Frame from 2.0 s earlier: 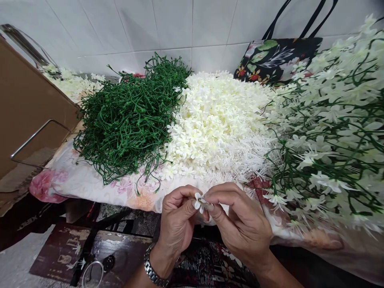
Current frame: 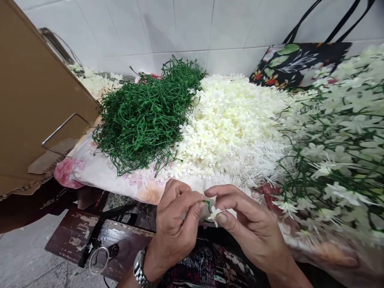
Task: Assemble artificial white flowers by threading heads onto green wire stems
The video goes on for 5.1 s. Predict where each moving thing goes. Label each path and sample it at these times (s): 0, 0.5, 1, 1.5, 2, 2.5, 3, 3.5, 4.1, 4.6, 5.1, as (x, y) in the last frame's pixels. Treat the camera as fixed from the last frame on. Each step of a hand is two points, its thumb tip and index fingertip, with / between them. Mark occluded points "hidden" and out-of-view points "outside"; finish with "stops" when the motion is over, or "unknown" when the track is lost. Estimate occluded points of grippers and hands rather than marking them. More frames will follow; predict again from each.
white artificial flower head: (215, 214) (215, 214) (214, 214) (214, 214) (210, 209) (210, 199) (208, 198) (208, 196) (212, 203) (211, 203) (207, 200)
green wire stem: (208, 206) (207, 198) (202, 200) (207, 234) (205, 215) (205, 204) (204, 206) (203, 203) (207, 213) (207, 211) (203, 207)
left hand: (197, 202)/(210, 201) (203, 196)/(202, 194) (203, 201)/(203, 201) (202, 207)/(200, 211) (203, 209)/(205, 214) (205, 200)/(207, 205) (205, 198)/(206, 205) (203, 198)/(204, 203) (207, 203)/(208, 208) (206, 203)/(208, 207) (204, 198)/(205, 205)
right hand: (218, 211)/(216, 215) (218, 227)/(204, 229) (208, 234)/(201, 241) (220, 214)/(219, 220) (218, 214)/(214, 218) (215, 199)/(213, 204) (214, 198)/(211, 202) (211, 198)/(209, 198) (218, 205)/(213, 209) (219, 205)/(213, 208) (211, 200)/(208, 203)

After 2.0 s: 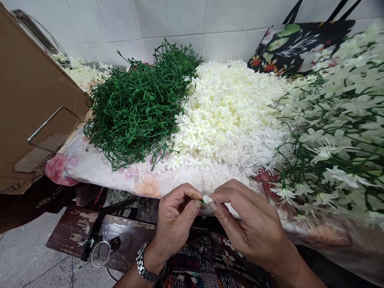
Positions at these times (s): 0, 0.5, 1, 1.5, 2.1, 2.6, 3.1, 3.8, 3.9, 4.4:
white artificial flower head: (208, 199) (208, 189) (206, 188) (206, 187) (210, 194) (209, 194) (205, 190) (210, 204) (230, 262) (192, 226)
green wire stem: (203, 205) (203, 195) (202, 196) (201, 194) (205, 203) (205, 201) (201, 197) (197, 211) (202, 231) (190, 198)
left hand: (201, 200)/(203, 204) (203, 191)/(205, 196) (203, 188)/(204, 196) (201, 188)/(202, 193) (205, 194)/(206, 199) (204, 194)/(206, 197) (202, 189)/(203, 195) (197, 213)/(195, 205) (189, 204)/(197, 196) (195, 190)/(194, 195)
right hand: (217, 203)/(212, 208) (213, 189)/(211, 194) (212, 188)/(209, 192) (209, 188)/(207, 188) (216, 195)/(211, 199) (217, 194)/(211, 198) (209, 190)/(206, 193) (215, 198)/(208, 201) (214, 204)/(205, 204) (219, 188)/(209, 177)

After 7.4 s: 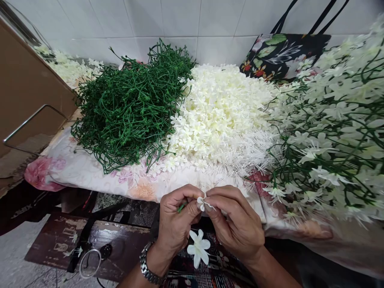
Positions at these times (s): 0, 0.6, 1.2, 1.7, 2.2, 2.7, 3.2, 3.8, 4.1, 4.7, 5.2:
white artificial flower head: (199, 247) (203, 250) (193, 251) (202, 249) (202, 249) (207, 252) (214, 244) (216, 251) (215, 246) (207, 251) (213, 242)
green wire stem: (181, 208) (182, 212) (178, 208) (180, 210) (183, 211) (189, 213) (193, 203) (206, 200) stops
white artificial flower head: (202, 202) (205, 203) (201, 204) (201, 201) (203, 200) (206, 201) (212, 208) (213, 200) (211, 199) (213, 202) (211, 197)
left hand: (209, 202)/(204, 203) (205, 202)/(206, 205) (205, 204)/(202, 203) (202, 200)/(204, 201) (202, 200)/(202, 204) (207, 201)/(205, 205) (197, 200)/(208, 204) (203, 200)/(210, 200) (205, 196)/(207, 203) stops
right hand: (211, 204)/(205, 202) (214, 205)/(207, 204) (208, 207)/(206, 212) (208, 201)/(205, 207) (207, 207)/(206, 192) (210, 201)/(207, 202) (218, 207)/(217, 210) (221, 198)/(218, 202) (218, 199)/(216, 202) (221, 200)/(216, 203) (219, 197)/(214, 200)

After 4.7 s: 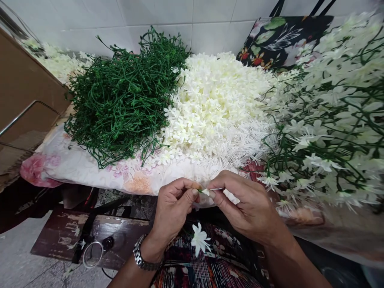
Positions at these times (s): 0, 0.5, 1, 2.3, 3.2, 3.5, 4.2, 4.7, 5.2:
white artificial flower head: (199, 238) (206, 230) (210, 216) (204, 233) (206, 228) (208, 231) (213, 221) (186, 232) (184, 228)
green wire stem: (199, 192) (199, 190) (200, 217) (198, 186) (199, 188) (198, 186) (197, 186) (196, 189) hidden
white artificial flower head: (206, 192) (204, 188) (202, 183) (203, 186) (203, 187) (201, 184) (199, 184) (200, 190) (199, 188)
left hand: (201, 188)/(200, 192) (200, 187)/(201, 196) (195, 185)/(201, 193) (197, 186)/(200, 186) (193, 188)/(197, 193) (192, 186)/(197, 192) (192, 187)/(197, 192) (198, 188)/(196, 190) (200, 188)/(199, 186)
right hand: (213, 190)/(208, 192) (211, 187)/(206, 191) (209, 182)/(204, 188) (206, 184)/(203, 187) (208, 185)/(203, 190) (207, 184)/(201, 188) (205, 184)/(199, 188) (204, 188)/(198, 187) (204, 188)/(193, 180)

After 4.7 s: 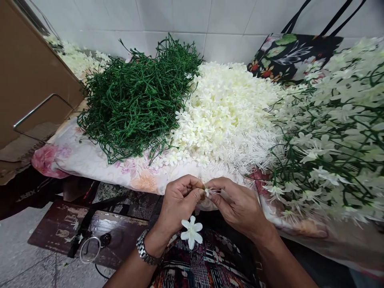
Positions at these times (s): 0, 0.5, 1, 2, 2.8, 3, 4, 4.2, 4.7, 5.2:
white artificial flower head: (192, 232) (190, 228) (185, 226) (191, 232) (212, 233) (218, 226) (221, 219) (221, 219) (222, 220) (224, 220)
green wire stem: (203, 191) hidden hidden (200, 190) (199, 226) (202, 223) (206, 217) stops
white artificial flower head: (208, 192) (207, 190) (206, 188) (205, 190) (211, 184) (210, 183) stops
left hand: (206, 190)/(203, 192) (208, 191)/(206, 188) (207, 189)/(202, 189) (202, 192)/(206, 190) (204, 186)/(209, 185) (205, 185)/(208, 187) (200, 183)/(203, 190) (200, 182)/(203, 189) (199, 183)/(204, 188) (203, 182)/(206, 188)
right hand: (212, 191)/(206, 189) (212, 190)/(202, 182) (213, 193)/(208, 188) (214, 190)/(207, 196) (218, 183)/(215, 189) (218, 182)/(214, 188) (215, 180)/(210, 185) (214, 180)/(210, 186) (213, 180)/(209, 186) (215, 180)/(211, 184)

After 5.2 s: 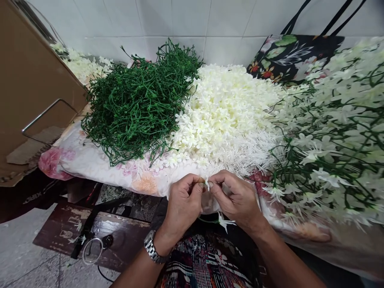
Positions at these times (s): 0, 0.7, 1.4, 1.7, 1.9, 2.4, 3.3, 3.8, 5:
white artificial flower head: (224, 222) (219, 213) (219, 214) (219, 215) (218, 216) (220, 218) (219, 221) (220, 222) (216, 214)
green wire stem: (208, 221) (206, 218) (206, 219) (206, 219) (206, 219) (207, 220) (207, 222) (208, 223) (202, 217)
left hand: (203, 184)/(205, 191) (200, 185)/(205, 193) (199, 186)/(206, 195) (198, 186)/(205, 195) (198, 186)/(205, 195) (199, 187)/(206, 196) (196, 188)/(207, 194) (196, 189)/(205, 199) (203, 192)/(206, 193)
right hand: (214, 182)/(211, 186) (213, 183)/(210, 187) (213, 186)/(210, 191) (212, 186)/(209, 191) (212, 185)/(209, 190) (211, 185)/(208, 191) (213, 186)/(209, 192) (212, 187)/(208, 192) (213, 190)/(209, 193)

